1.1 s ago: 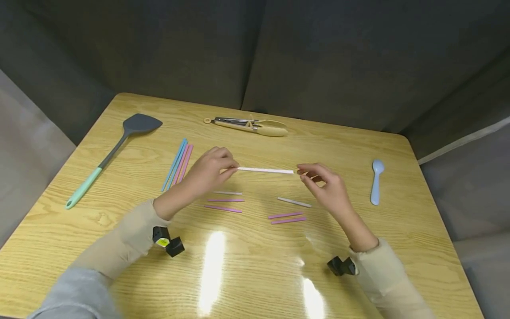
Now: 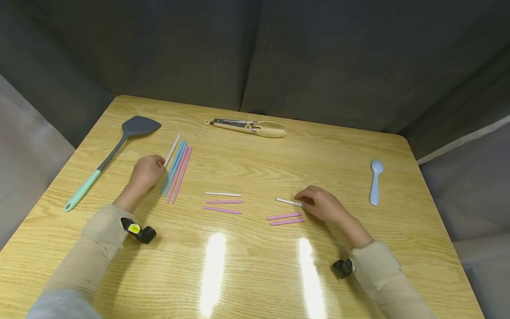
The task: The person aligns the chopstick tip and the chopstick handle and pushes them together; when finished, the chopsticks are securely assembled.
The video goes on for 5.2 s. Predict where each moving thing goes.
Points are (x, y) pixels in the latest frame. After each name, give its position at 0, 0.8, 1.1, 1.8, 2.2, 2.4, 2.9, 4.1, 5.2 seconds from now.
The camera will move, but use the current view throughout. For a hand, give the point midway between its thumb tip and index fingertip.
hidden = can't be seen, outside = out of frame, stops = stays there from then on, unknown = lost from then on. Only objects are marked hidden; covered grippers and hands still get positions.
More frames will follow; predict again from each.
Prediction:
white chopstick tip: (223, 194) (223, 194) (223, 194) (231, 193) (231, 184) (232, 176) (247, 171) (253, 175) (254, 175)
white chopstick handle: (292, 203) (293, 205) (293, 204) (289, 201) (289, 196) (291, 189) (291, 178) (281, 180) (277, 178)
left hand: (174, 165) (230, 182) (239, 192) (239, 191) (239, 184) (241, 177) (256, 171) (262, 176) (264, 177)
right hand: (305, 201) (306, 201) (306, 200) (296, 199) (298, 196) (298, 189) (297, 179) (290, 181) (289, 180)

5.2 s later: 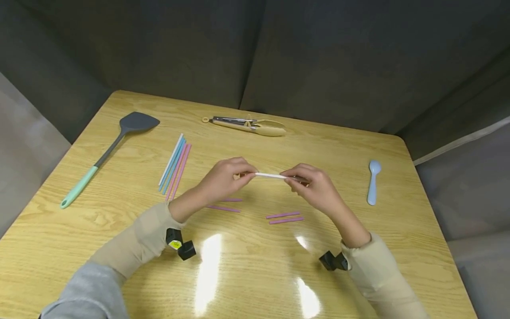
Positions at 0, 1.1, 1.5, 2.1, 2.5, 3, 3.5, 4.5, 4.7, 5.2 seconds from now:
white chopstick tip: (255, 174) (164, 147) (158, 156) (165, 163) (163, 168) stops
white chopstick handle: (278, 176) (181, 130) (171, 141) (174, 143) stops
pink chopstick tip: (226, 200) (226, 200) (226, 200) (226, 200) (226, 200) (229, 200) (232, 200) (250, 175) stops
pink chopstick handle: (284, 214) (284, 214) (283, 215) (282, 214) (281, 212) (280, 213) (282, 210) (285, 181) stops
left hand: (264, 176) (175, 149) (167, 156) (175, 160) (214, 171) (240, 200) (241, 197) (261, 176) stops
right hand: (290, 179) (296, 212) (294, 212) (294, 211) (292, 210) (289, 211) (289, 209) (292, 183) stops

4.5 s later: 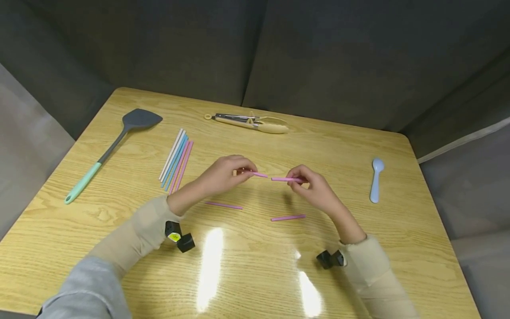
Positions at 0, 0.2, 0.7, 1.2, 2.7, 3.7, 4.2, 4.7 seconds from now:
pink chopstick tip: (252, 173) (254, 173) (256, 174) (255, 173) (217, 158) (160, 158) (166, 155) (161, 168)
pink chopstick handle: (288, 179) (287, 178) (287, 178) (281, 178) (242, 146) (171, 141) stops
pink chopstick handle: (288, 218) (288, 218) (288, 218) (288, 218) (288, 218) (290, 208) (294, 190) (294, 185)
left hand: (263, 173) (263, 173) (264, 174) (265, 174) (222, 162) (169, 159) (177, 157) (232, 195)
right hand: (295, 181) (295, 179) (295, 180) (292, 180) (304, 197) (301, 209) (303, 192) (303, 188)

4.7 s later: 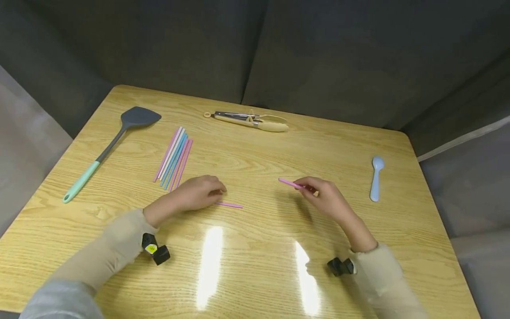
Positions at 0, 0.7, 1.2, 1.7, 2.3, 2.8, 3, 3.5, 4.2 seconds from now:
pink chopstick tip: (226, 204) (233, 202) (246, 180) (257, 173) (257, 172) (258, 175) (258, 175) (257, 177) (225, 163)
pink chopstick handle: (294, 184) (294, 183) (294, 179) (291, 180) (285, 178) (283, 179) (283, 179) (281, 180) (258, 163)
left hand: (232, 194) (241, 201) (255, 180) (264, 174) (266, 173) (268, 176) (267, 176) (265, 178) (226, 162)
right hand: (303, 187) (302, 186) (302, 181) (299, 181) (296, 180) (298, 183) (298, 182) (294, 184) (297, 178)

